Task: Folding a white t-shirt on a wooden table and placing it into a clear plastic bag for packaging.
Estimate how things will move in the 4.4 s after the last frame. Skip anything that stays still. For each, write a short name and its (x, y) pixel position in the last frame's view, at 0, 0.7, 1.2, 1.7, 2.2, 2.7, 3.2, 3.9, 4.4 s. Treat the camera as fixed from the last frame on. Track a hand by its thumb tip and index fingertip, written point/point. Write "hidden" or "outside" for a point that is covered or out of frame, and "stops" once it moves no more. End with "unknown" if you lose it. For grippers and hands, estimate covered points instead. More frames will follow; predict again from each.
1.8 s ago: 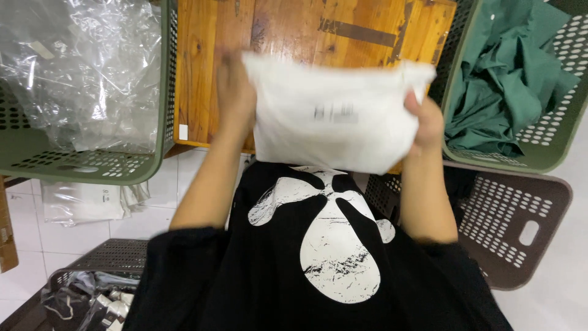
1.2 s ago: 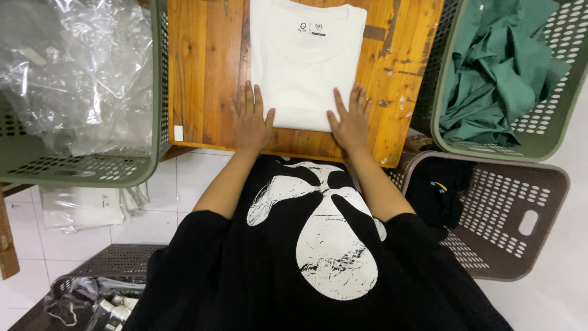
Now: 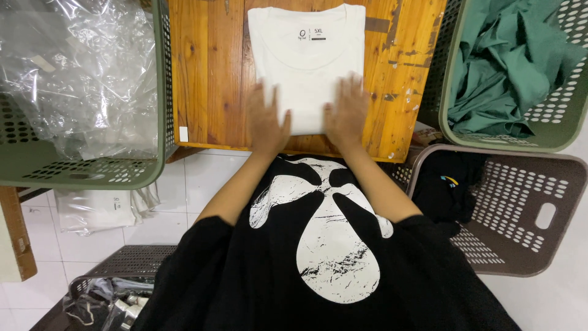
left hand: (289, 110)/(275, 85) (289, 89)/(277, 66) (287, 63)/(269, 35) (286, 36)/(280, 10) (298, 107)/(285, 80) (241, 109)/(235, 89) (180, 132)/(175, 125) stops
right hand: (329, 100)/(341, 78) (351, 81)/(376, 65) (340, 64)/(354, 43) (330, 29)/(337, 4) (307, 103)/(315, 76) (350, 110)/(357, 91) stops

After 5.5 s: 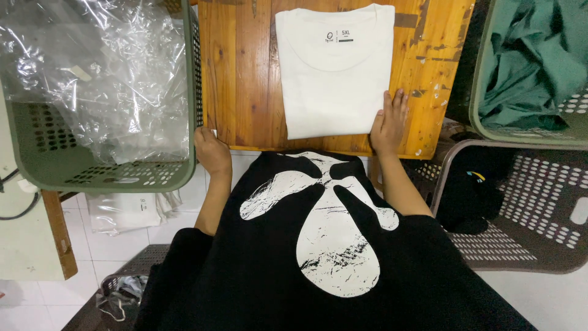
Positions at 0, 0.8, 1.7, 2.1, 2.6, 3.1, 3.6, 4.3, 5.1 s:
small white sticker: (213, 132) hidden (328, 141) (388, 151) stops
clear plastic bag: hidden hidden hidden hidden hidden hidden (105, 113) (76, 107) (97, 96)
left hand: (209, 132)/(208, 131) (210, 139)/(209, 133) (319, 142)/(319, 144) (302, 153)/(301, 154) (246, 150)/(247, 153) (123, 151)/(118, 151) (78, 132)/(82, 133) (53, 163)/(54, 155) (20, 143)/(24, 112)
right hand: (382, 110)/(387, 91) (383, 111)/(387, 92) (330, 148)/(331, 138) (389, 154)/(394, 146) (405, 133)/(414, 127) (238, 122)/(237, 117) (169, 109)/(162, 96) (121, 85)/(136, 88) (177, 56)/(181, 59)

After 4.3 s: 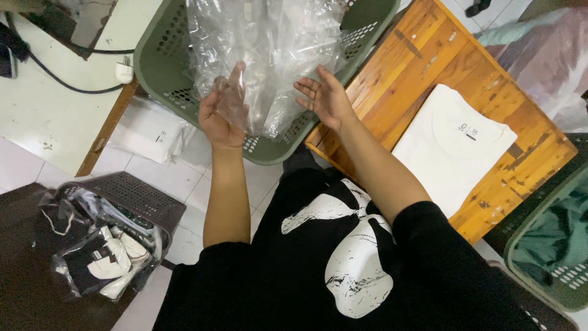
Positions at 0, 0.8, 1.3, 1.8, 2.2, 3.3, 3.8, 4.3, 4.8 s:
clear plastic bag: (271, 60) (310, 70) (441, 113) (471, 158) (457, 156) (448, 157) (459, 160) (442, 131) (436, 136)
left hand: (216, 93)/(224, 88) (240, 73)/(248, 44) (391, 68)/(401, 54) (490, 95)/(496, 78) (466, 94)/(467, 81) unknown
right hand: (319, 68)/(316, 73) (383, 80)/(380, 82) (467, 181)/(471, 175) (438, 211)/(431, 210) (428, 206)/(418, 206) (426, 204)/(413, 207) (429, 206)/(420, 209) (455, 195)/(451, 194) (457, 197)/(453, 193)

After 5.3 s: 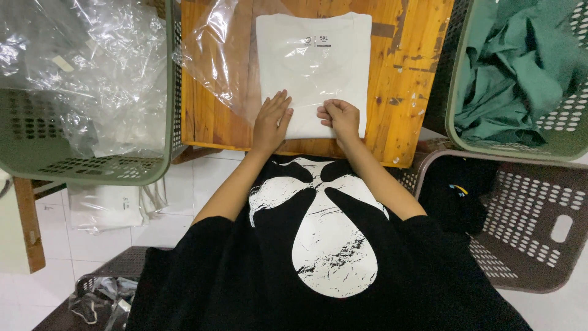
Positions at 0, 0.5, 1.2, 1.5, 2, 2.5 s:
clear plastic bag: (257, 55) (239, 37) (244, 37) (237, 46) (242, 47) (235, 50)
left hand: (292, 110)/(292, 97) (254, 94)/(257, 80) (237, 114)/(198, 108) (227, 119)/(183, 112) (242, 115)/(246, 92) (251, 114)/(241, 89)
right hand: (326, 105)/(324, 102) (318, 66)/(314, 65) (235, 111)/(228, 113) (235, 121)/(228, 122) (307, 92)/(317, 72) (345, 85)/(353, 78)

